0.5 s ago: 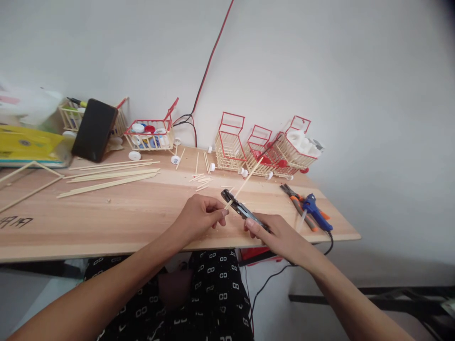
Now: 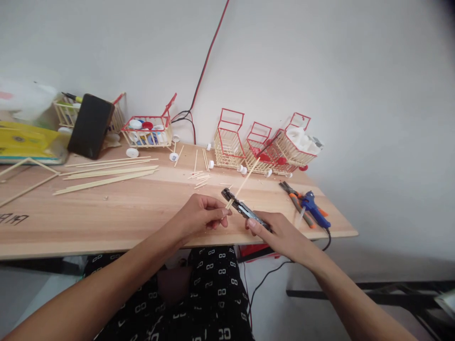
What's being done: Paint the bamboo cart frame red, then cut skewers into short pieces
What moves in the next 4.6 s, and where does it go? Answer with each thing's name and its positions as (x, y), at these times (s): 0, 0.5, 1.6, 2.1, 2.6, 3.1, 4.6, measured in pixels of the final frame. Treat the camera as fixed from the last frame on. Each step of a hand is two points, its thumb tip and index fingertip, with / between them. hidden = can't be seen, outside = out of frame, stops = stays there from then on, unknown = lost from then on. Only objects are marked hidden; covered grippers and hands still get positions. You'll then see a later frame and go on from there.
black cutting pliers: (246, 211) (248, 213) (236, 210) (232, 207) (233, 207) (232, 209) (239, 209)
long bamboo skewer: (243, 184) (249, 180) (234, 189) (230, 186) (232, 182) (231, 183) (245, 171)
left hand: (231, 212)/(230, 219) (233, 212)/(231, 220) (224, 211)/(222, 216) (221, 207)/(218, 212) (219, 207)/(218, 212) (220, 208)/(216, 215) (221, 202)/(217, 212)
right hand: (247, 221)/(255, 234) (251, 223)/(256, 236) (238, 216)/(250, 235) (233, 213)/(247, 230) (234, 214)/(249, 228) (235, 212)/(244, 233) (252, 230)/(239, 214)

